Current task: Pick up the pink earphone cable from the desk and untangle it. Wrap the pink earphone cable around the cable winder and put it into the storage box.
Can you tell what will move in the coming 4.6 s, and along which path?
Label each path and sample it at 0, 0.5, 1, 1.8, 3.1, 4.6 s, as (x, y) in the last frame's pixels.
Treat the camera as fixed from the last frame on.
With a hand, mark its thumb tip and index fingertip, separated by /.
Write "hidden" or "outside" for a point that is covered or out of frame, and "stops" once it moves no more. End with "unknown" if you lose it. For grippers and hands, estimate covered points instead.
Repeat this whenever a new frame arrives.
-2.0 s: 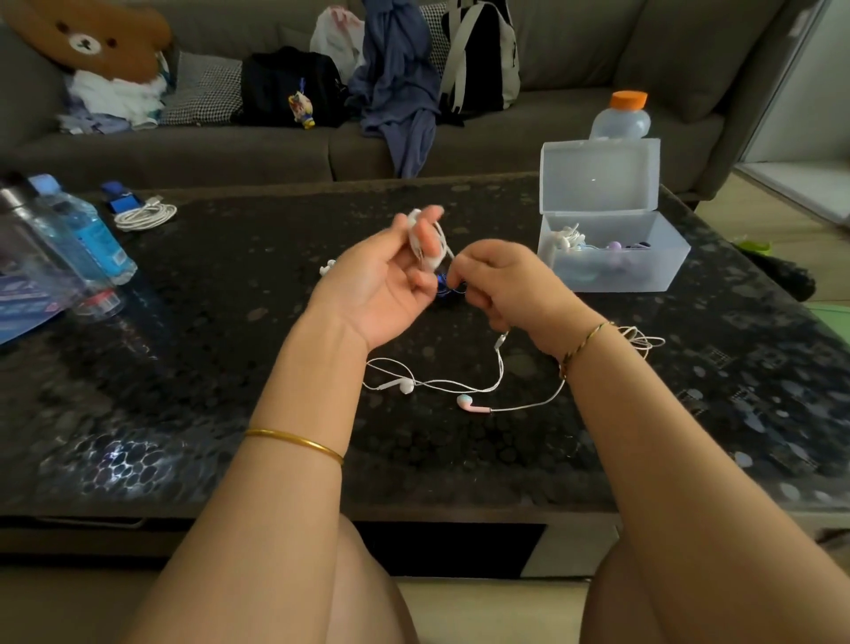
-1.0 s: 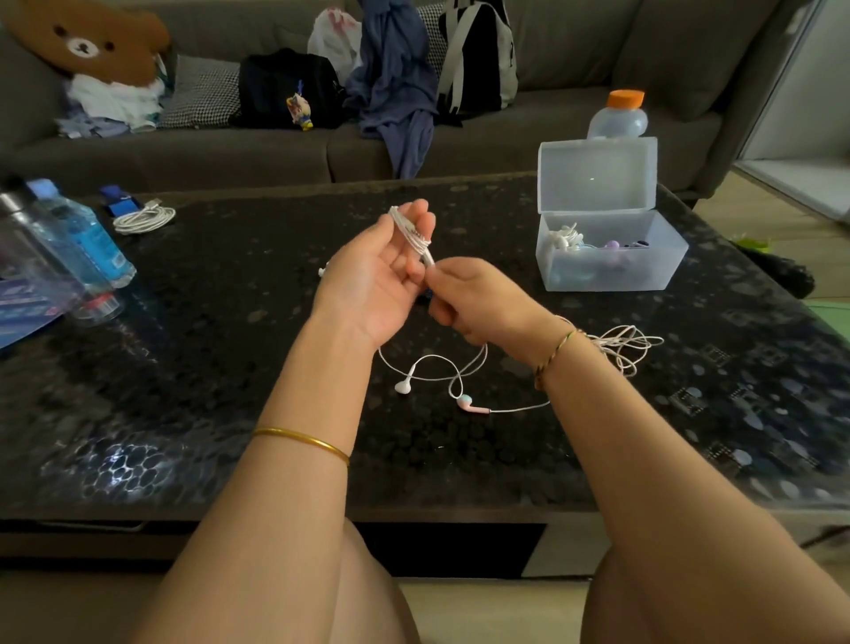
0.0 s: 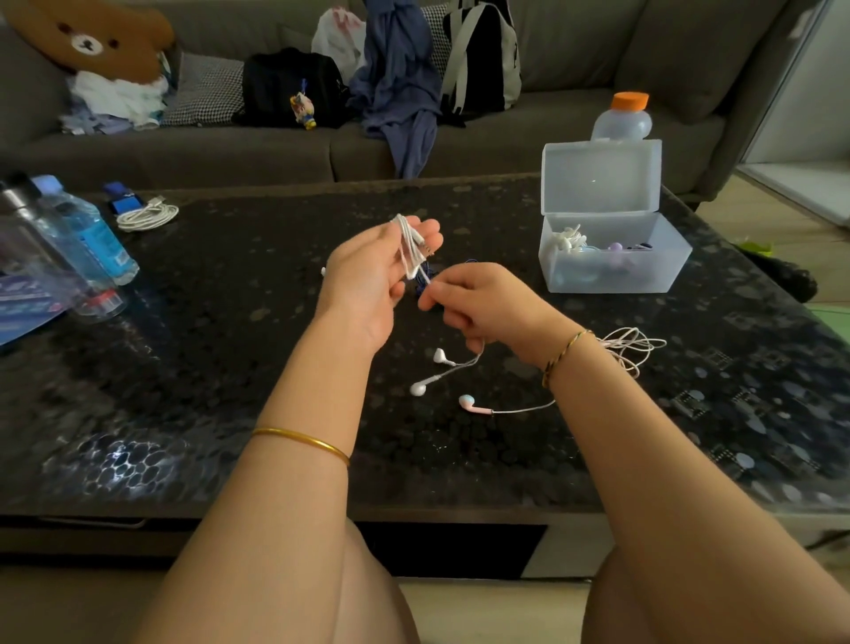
white earphones: (412, 246) (436, 257) (417, 245) (428, 307) (433, 307) (400, 320)
white cable winder: (333, 273) (333, 273) (333, 273) (333, 273) (333, 273) (320, 337)
left hand: (395, 229)/(424, 218) (432, 232)/(460, 258) (407, 233)/(428, 221) (421, 247)/(437, 289) (425, 284)/(433, 276) (299, 347)/(303, 344)
right hand: (430, 284)/(419, 307) (472, 229)/(462, 249) (432, 286)/(427, 301) (425, 286)/(431, 275) (434, 284)/(435, 270) (405, 304)/(400, 303)

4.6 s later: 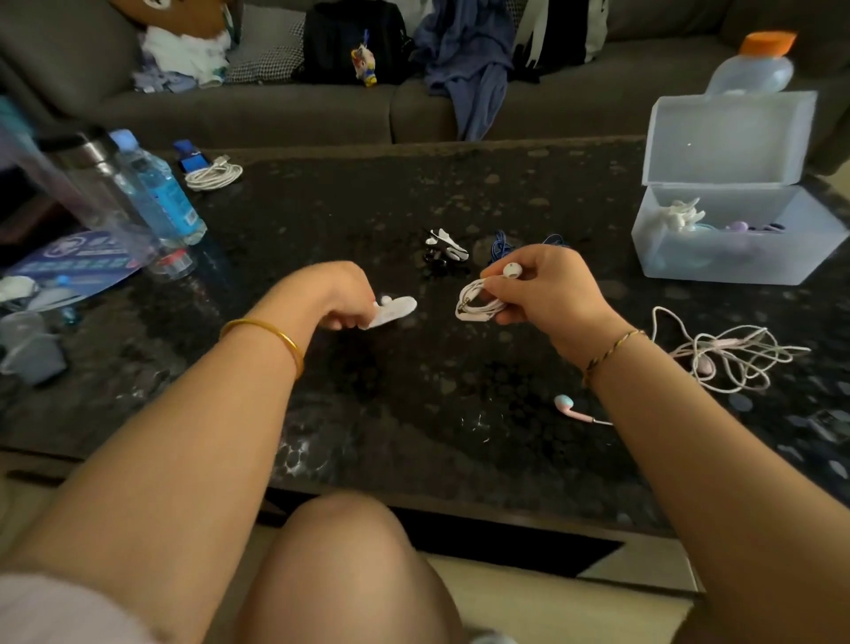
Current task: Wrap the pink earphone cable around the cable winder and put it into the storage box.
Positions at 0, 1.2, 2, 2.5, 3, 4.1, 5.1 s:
white earphones: (481, 299) (532, 290) (660, 242) (668, 219) (672, 211) (673, 206) (644, 228)
white cable winder: (389, 311) (459, 327) (628, 249) (644, 239) (686, 254) (672, 235) (658, 236)
left hand: (365, 319)/(368, 316) (454, 334)/(453, 316) (617, 273)/(597, 243) (629, 242)/(622, 236) (668, 221)/(681, 222) (652, 233)/(656, 219) (648, 221)/(648, 233)
right hand: (487, 281)/(483, 280) (540, 268)/(536, 268) (676, 223)/(666, 219) (681, 196)/(678, 192) (692, 188)/(685, 183) (685, 202)/(672, 190) (647, 209)/(646, 200)

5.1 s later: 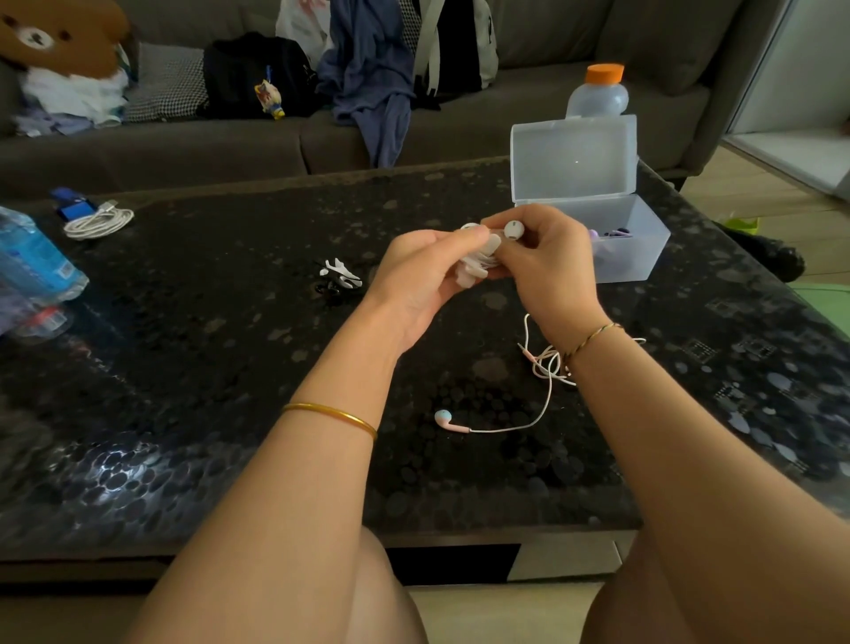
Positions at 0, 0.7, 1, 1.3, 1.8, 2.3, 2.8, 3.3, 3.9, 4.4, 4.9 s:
white earphones: (486, 250) (487, 249) (477, 259) (460, 257) (447, 249) (449, 233) (453, 248) (474, 258) (463, 262) (476, 259) (457, 263)
white cable winder: (475, 260) (476, 253) (468, 248) (447, 237) (426, 229) (434, 230) (451, 261) (468, 266) (464, 277) (478, 276) (463, 274)
left hand: (485, 243)/(490, 253) (467, 264)/(464, 204) (468, 237)/(469, 228) (447, 227)/(448, 220) (426, 227)/(428, 210) (432, 214)/(428, 182) (441, 219)/(443, 216) (459, 239)/(467, 228) (454, 230)/(448, 236) (463, 243)/(464, 240) (446, 240)/(452, 238)
right hand: (488, 232)/(484, 224) (489, 237)/(488, 230) (474, 243)/(472, 234) (477, 247)/(466, 239) (463, 250)/(450, 241) (471, 242)/(460, 235) (467, 234)/(459, 227) (476, 226)/(472, 219) (461, 236)/(458, 230) (476, 227)/(479, 237) (465, 265)/(455, 250)

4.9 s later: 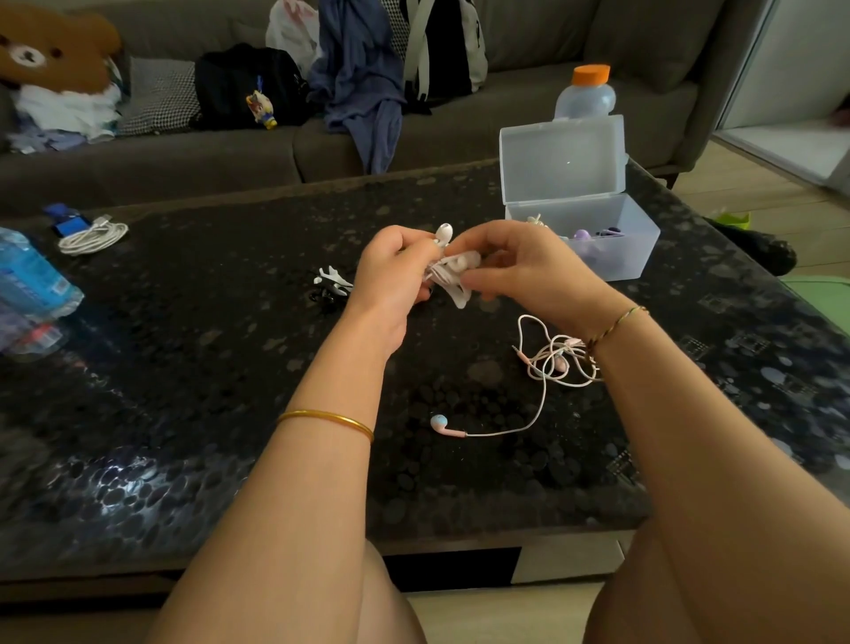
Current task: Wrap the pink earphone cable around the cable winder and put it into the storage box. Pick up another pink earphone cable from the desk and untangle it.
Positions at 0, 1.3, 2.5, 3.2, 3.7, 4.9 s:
white earphones: (448, 268) (479, 272) (478, 255) (638, 162) (586, 209) (602, 219)
white cable winder: (454, 279) (476, 292) (486, 266) (637, 181) (586, 221) (613, 225)
left hand: (436, 246)/(442, 244) (460, 253)/(470, 249) (466, 250)/(455, 242) (601, 177)/(608, 166) (547, 210)/(558, 194) (508, 345)/(509, 346)
right hand: (455, 270)/(445, 256) (479, 234)/(466, 236) (492, 222)/(480, 244) (625, 179)/(631, 183) (583, 207)/(601, 200) (568, 300)/(559, 294)

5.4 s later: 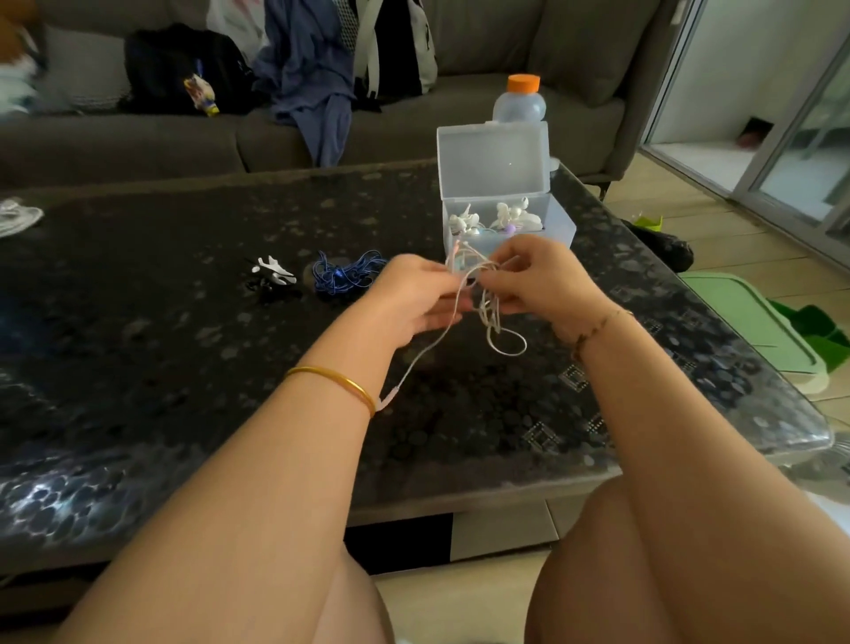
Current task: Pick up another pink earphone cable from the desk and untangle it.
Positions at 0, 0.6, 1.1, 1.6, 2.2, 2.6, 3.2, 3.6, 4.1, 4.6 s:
pink earphones: (483, 288) (471, 274) (439, 300) (449, 286) (457, 281) (451, 284) (449, 266) (463, 253) (452, 291) (446, 314)
left hand: (463, 280)/(462, 278) (431, 234)/(440, 238) (437, 246)/(447, 243) (368, 236)/(367, 202) (484, 267)/(463, 258) (434, 238)/(445, 235) (422, 242)/(430, 252) (371, 236)/(370, 234) (334, 208)/(343, 192) (406, 190)/(405, 202)
right hand: (478, 276)/(484, 268) (505, 219)/(481, 207) (444, 248)/(442, 243) (479, 228)/(480, 229) (481, 214)/(482, 215) (450, 244)/(451, 246) (463, 237)/(465, 235) (536, 224)/(522, 221) (577, 258)/(560, 233) (509, 321)/(521, 313)

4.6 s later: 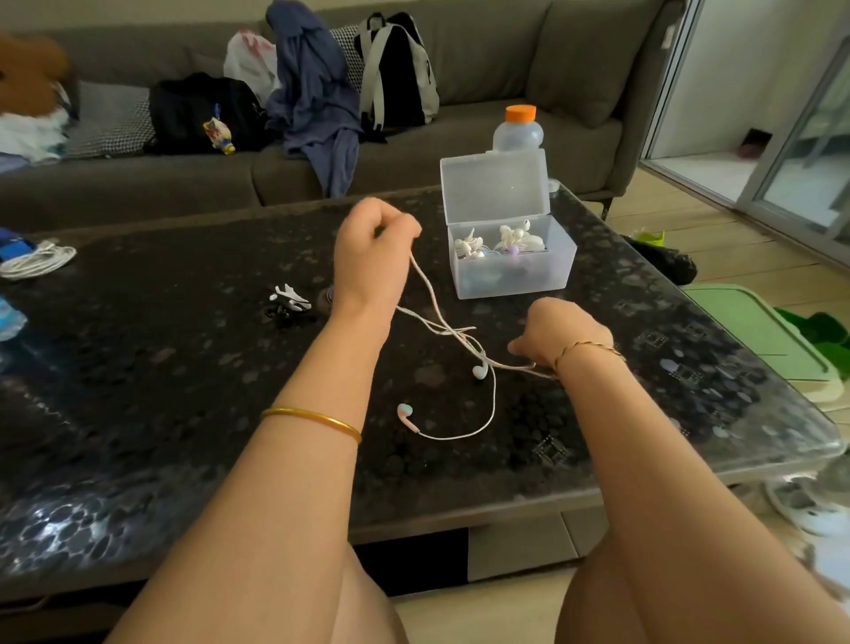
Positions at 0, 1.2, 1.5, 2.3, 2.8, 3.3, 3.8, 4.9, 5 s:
pink earphones: (453, 333) (413, 369) (416, 376) (409, 358) (411, 357) (426, 362) (412, 372) stops
left hand: (412, 220)/(411, 231) (350, 353)/(341, 347) (432, 348)/(445, 317) (398, 272)/(419, 268) (419, 279)/(435, 262) (381, 255)/(372, 234) (411, 265)/(431, 264) (400, 259)/(419, 254) (408, 261)/(430, 267)
right hand: (515, 338)/(526, 329) (468, 266)/(458, 285) (454, 257)/(443, 274) (417, 257)/(416, 275) (426, 251)/(404, 263) (392, 308)/(378, 323) (436, 245)/(429, 259) (418, 269)/(415, 286) (430, 261)/(428, 273)

